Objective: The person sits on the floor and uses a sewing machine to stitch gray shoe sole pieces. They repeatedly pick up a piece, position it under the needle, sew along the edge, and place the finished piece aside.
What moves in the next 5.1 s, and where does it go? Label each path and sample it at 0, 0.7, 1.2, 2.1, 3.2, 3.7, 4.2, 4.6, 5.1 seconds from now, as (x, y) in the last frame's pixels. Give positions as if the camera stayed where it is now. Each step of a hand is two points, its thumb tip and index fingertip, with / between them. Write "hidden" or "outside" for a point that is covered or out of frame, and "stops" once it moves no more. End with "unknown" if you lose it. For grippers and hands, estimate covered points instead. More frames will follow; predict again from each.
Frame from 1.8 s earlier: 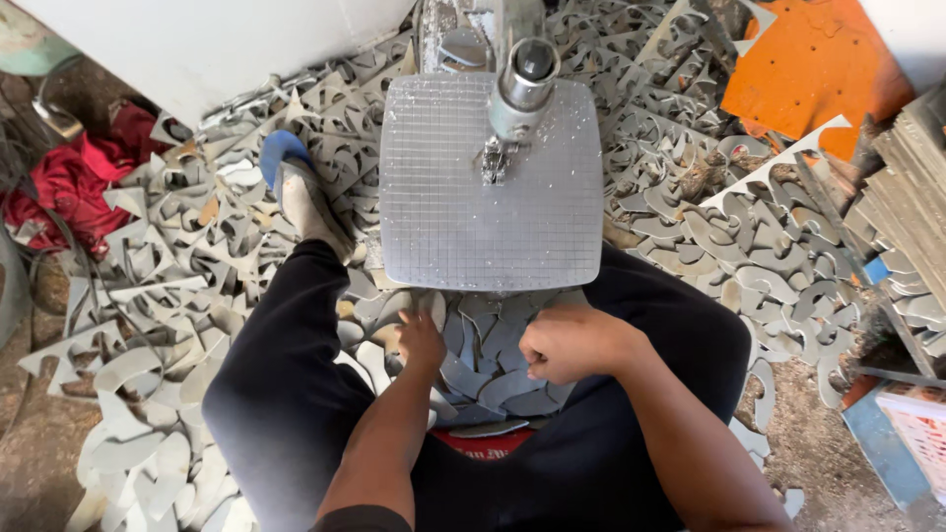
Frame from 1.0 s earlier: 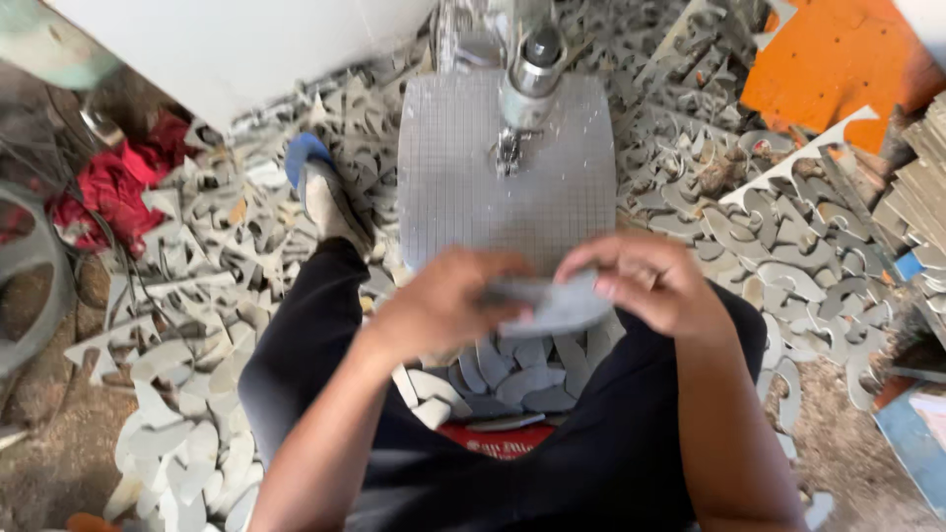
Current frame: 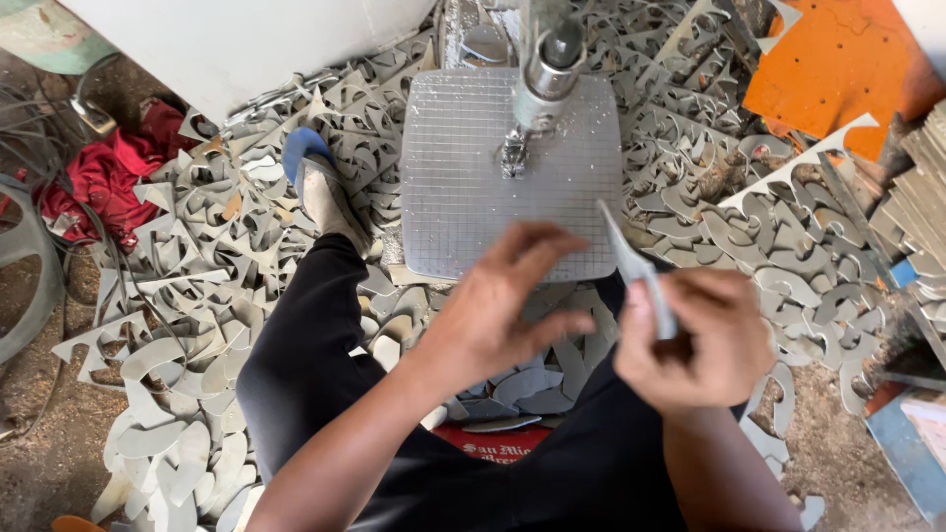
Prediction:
curved gray sole piece: (637, 270) (534, 243) (535, 230) (533, 213) (529, 213) (528, 211) (528, 208) stops
left hand: (585, 327)/(575, 247) (500, 245)/(494, 214) (500, 254)/(486, 206) (504, 237)/(487, 189) (499, 228)/(485, 184) (525, 234)/(484, 172) (535, 233)/(484, 163) (524, 230)/(482, 156) (523, 227)/(485, 146)
right hand: (636, 278)/(665, 277) (558, 276)/(555, 220) (565, 275)/(571, 222) (565, 252)/(571, 203) (561, 254)/(571, 203) (549, 257)/(568, 207) (541, 255)/(567, 207) (533, 253)/(561, 206) (525, 249)/(556, 205)

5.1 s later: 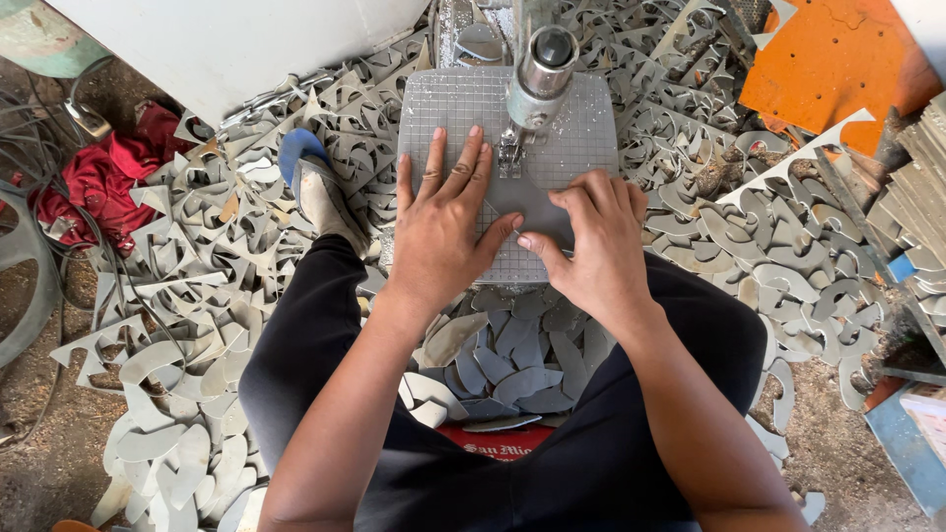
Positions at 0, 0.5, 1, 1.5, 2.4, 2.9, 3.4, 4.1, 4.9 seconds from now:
left hand: (520, 221)/(483, 146) (516, 215)/(485, 143) (517, 209)/(487, 135) (519, 221)/(483, 169) (515, 215)/(483, 159) (511, 214)/(486, 151) (507, 210)/(488, 146) (501, 202)/(497, 139) (499, 190)/(502, 123)
right hand: (523, 242)/(551, 200) (522, 241)/(552, 204) (519, 235)/(552, 199) (551, 253)/(574, 212) (541, 250)/(573, 225) (530, 249)/(565, 226) (525, 247)/(561, 224) (514, 244)/(550, 227) (511, 272)/(542, 235)

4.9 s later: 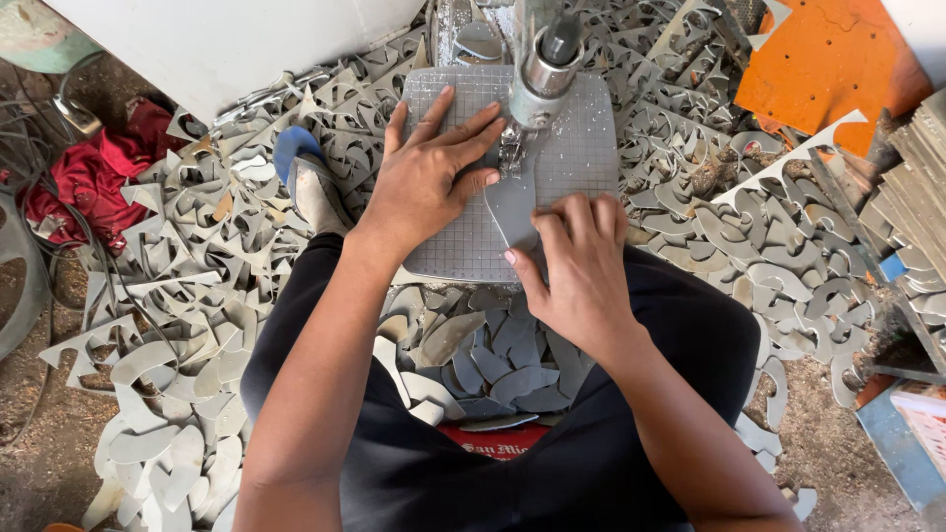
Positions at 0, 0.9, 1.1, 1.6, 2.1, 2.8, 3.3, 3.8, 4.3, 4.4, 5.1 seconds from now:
curved gray sole piece: (510, 188) (506, 187) (506, 186) (503, 188) (505, 188) (505, 174) (505, 165) (505, 158) (509, 154) stops
left hand: (499, 184)/(502, 126) (511, 213)/(488, 140) (512, 210)/(493, 137) (506, 208)/(478, 145) (513, 236)/(482, 158) (500, 224)/(481, 151) (484, 217)/(479, 148) (476, 200)/(474, 145) (475, 189)/(475, 143) (473, 186)/(473, 142) (475, 167)/(471, 129)
right hand: (510, 256)/(536, 224) (487, 248)/(519, 218) (484, 245)/(520, 221) (540, 214)/(555, 166) (545, 207)/(550, 158) (548, 211)/(554, 165) (548, 220)/(555, 175) (547, 223)/(553, 178) (548, 230)/(553, 183) (548, 229)/(553, 184) (542, 239)/(548, 194)

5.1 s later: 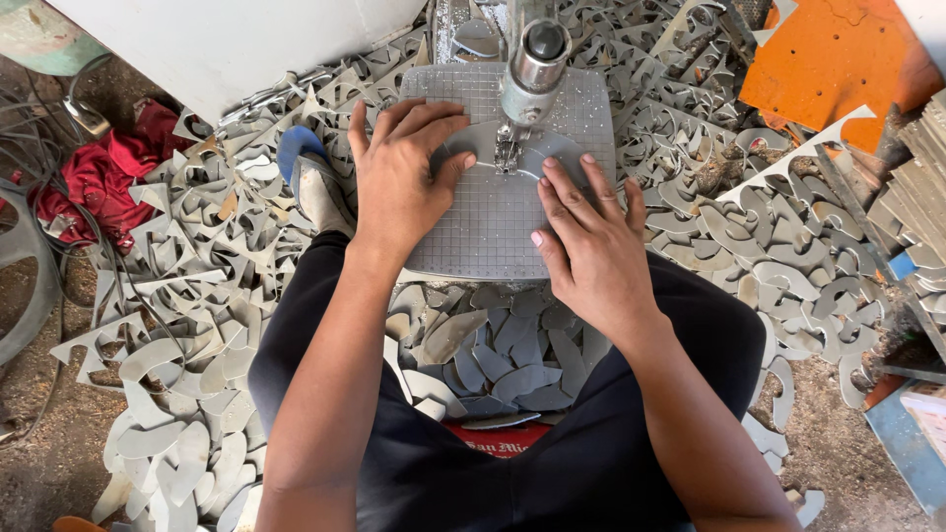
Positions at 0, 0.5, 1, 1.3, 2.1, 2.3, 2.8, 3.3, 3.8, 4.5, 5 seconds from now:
curved gray sole piece: (506, 143) (463, 88) (435, 98) (443, 237) hidden hidden hidden hidden hidden hidden hidden
stained gray sole piece: hidden hidden hidden hidden hidden hidden hidden hidden (539, 271) (523, 224) (514, 213)
left hand: (470, 163)/(465, 123) (470, 128)/(437, 112) (417, 171)/(384, 168) (380, 240)/(373, 238) (499, 339)/(491, 322) (460, 328)/(445, 289) (486, 332)/(483, 320) (481, 347)/(476, 334) (506, 244)/(510, 231) (485, 249)/(483, 227) (490, 242)/(473, 207)
right hand: (539, 234)/(544, 188) (542, 228)/(550, 190) (628, 169)/(639, 140) (542, 264)/(541, 219) (528, 389)/(550, 386) (524, 384)/(549, 377) (535, 338)/(543, 335) (545, 325)/(549, 316) (593, 263)/(582, 245) (567, 237)/(579, 251) (553, 251)/(555, 223)

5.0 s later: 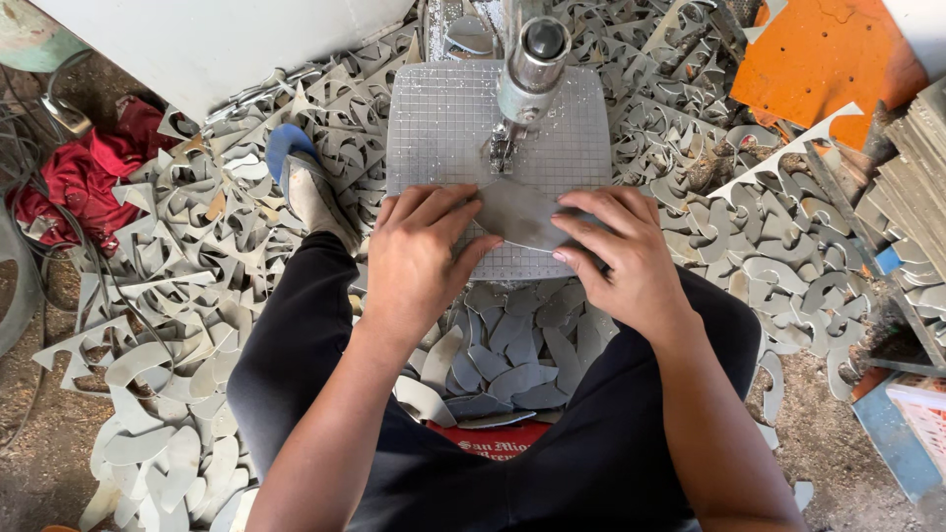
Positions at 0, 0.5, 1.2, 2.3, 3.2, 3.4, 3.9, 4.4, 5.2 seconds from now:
left hand: (493, 246)/(474, 209) (496, 232)/(476, 199) (498, 230)/(478, 194) (493, 229)/(474, 191) (492, 225)/(473, 189) (490, 224)/(472, 188) (486, 221)/(469, 185) (515, 225)/(472, 175) (519, 229)/(467, 162)

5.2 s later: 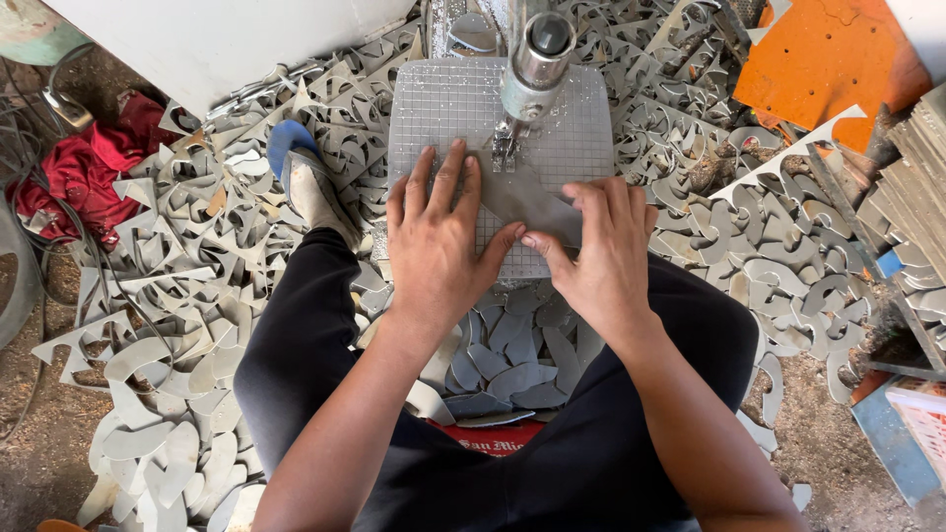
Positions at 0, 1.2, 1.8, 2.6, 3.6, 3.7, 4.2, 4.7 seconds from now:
stained gray sole piece: (517, 198) (515, 191) (523, 196) (519, 186) (517, 185) (517, 183) (514, 182) (509, 179)
left hand: (518, 229)/(466, 160) (512, 210)/(465, 140) (511, 205)/(469, 133) (504, 197)/(479, 121) (505, 192)/(471, 138) (514, 216)/(468, 142) (512, 212)/(473, 135) (502, 204)/(479, 126)
right hand: (527, 239)/(568, 190) (523, 238)/(559, 194) (541, 240)/(570, 213) (527, 238)/(557, 218) (519, 232)/(551, 217) (520, 230)/(552, 215) (531, 257)/(548, 211) (508, 259)/(521, 206)

